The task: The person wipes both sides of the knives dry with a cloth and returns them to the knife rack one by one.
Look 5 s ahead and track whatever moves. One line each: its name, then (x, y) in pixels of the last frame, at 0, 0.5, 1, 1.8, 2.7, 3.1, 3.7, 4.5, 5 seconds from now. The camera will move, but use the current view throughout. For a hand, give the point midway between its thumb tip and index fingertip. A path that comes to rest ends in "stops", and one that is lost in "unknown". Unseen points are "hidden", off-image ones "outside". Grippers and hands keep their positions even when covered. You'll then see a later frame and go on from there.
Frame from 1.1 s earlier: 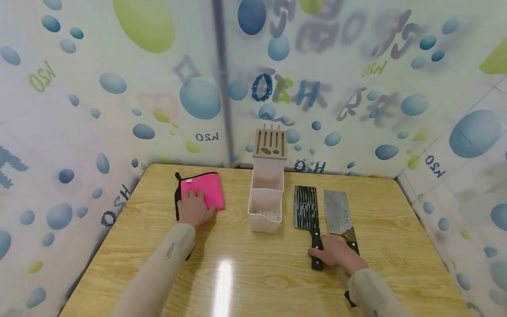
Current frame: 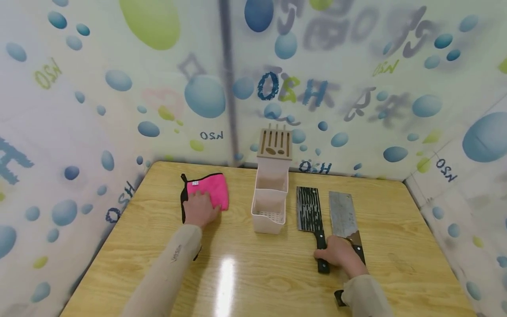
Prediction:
pink cloth with black trim: (208, 190) (210, 193) (212, 194) (211, 184) (218, 168) (224, 158) (241, 150) (252, 156) (253, 161)
black striped cleaver: (312, 219) (311, 215) (315, 206) (319, 183) (305, 161) (283, 162) (271, 169) (271, 178) (271, 177)
left hand: (209, 205) (207, 211) (206, 210) (203, 191) (212, 167) (219, 161) (233, 159) (255, 166) (259, 172)
right hand: (317, 254) (313, 245) (320, 232) (323, 207) (309, 189) (288, 189) (275, 198) (270, 201) (271, 199)

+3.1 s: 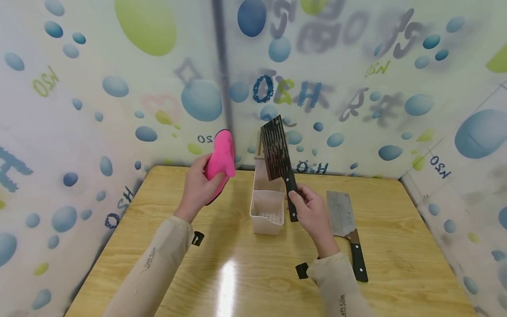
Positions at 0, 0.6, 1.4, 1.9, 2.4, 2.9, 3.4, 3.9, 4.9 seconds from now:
pink cloth with black trim: (221, 160) (237, 152) (248, 158) (250, 163) (248, 163) (244, 160) (236, 151) (233, 142) (231, 137)
black striped cleaver: (280, 163) (267, 170) (268, 179) (267, 179) (267, 179) (265, 181) (259, 179) (257, 177) (254, 177)
left hand: (216, 164) (230, 161) (252, 168) (256, 174) (256, 177) (252, 171) (244, 163) (241, 153) (236, 147)
right hand: (285, 190) (273, 199) (267, 202) (268, 199) (268, 199) (267, 200) (264, 203) stops

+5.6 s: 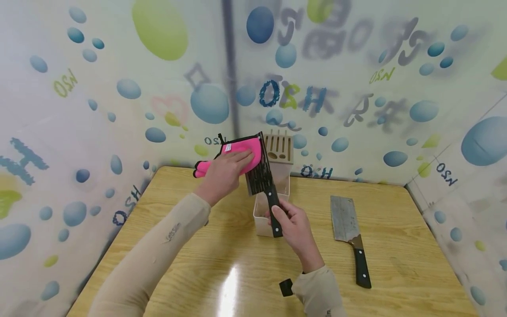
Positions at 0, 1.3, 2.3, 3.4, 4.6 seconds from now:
pink cloth with black trim: (236, 151) (246, 165) (232, 140) (222, 146) (240, 161)
left hand: (242, 160) (255, 176) (237, 148) (229, 154) (251, 172)

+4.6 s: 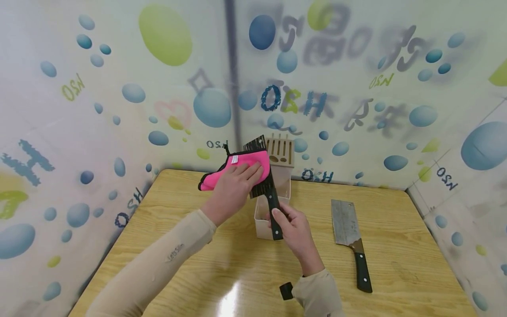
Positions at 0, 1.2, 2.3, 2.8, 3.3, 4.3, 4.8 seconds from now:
pink cloth with black trim: (242, 164) (248, 178) (252, 187) (249, 180) (248, 168) (250, 171) (253, 183)
black striped cleaver: (265, 183) (268, 180) (270, 168) (270, 171) (271, 175) stops
left hand: (252, 175) (260, 191) (261, 202) (260, 193) (259, 179) (264, 184) (269, 199)
right hand: (267, 207) (268, 203) (271, 198) (273, 196) (270, 202) (274, 202) (274, 203)

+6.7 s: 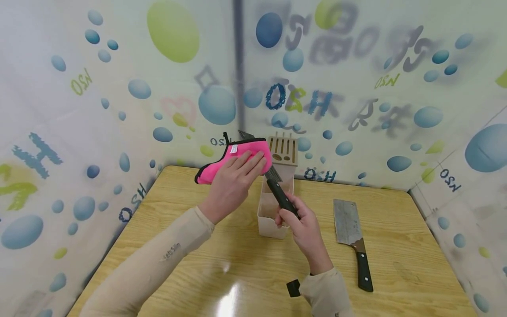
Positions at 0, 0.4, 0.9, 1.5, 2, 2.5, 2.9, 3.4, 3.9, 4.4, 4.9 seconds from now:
pink cloth with black trim: (238, 154) (232, 144) (238, 149) (244, 168) (248, 176) (254, 186) (251, 180) (243, 170) (242, 164) (249, 167) (249, 166)
left hand: (255, 166) (246, 152) (250, 158) (262, 180) (267, 190) (274, 203) (269, 197) (264, 183) (262, 174) (270, 181) (268, 180)

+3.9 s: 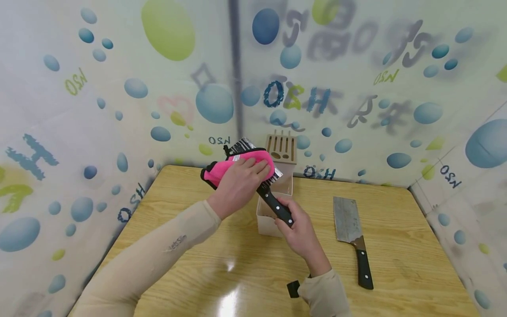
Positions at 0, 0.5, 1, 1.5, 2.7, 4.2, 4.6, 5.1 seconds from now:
pink cloth with black trim: (240, 163) (247, 166) (247, 165) (239, 158) (222, 145) (250, 172) (251, 168) (249, 163)
left hand: (260, 172) (268, 180) (267, 178) (258, 166) (236, 147) (270, 182) (271, 180) (271, 174)

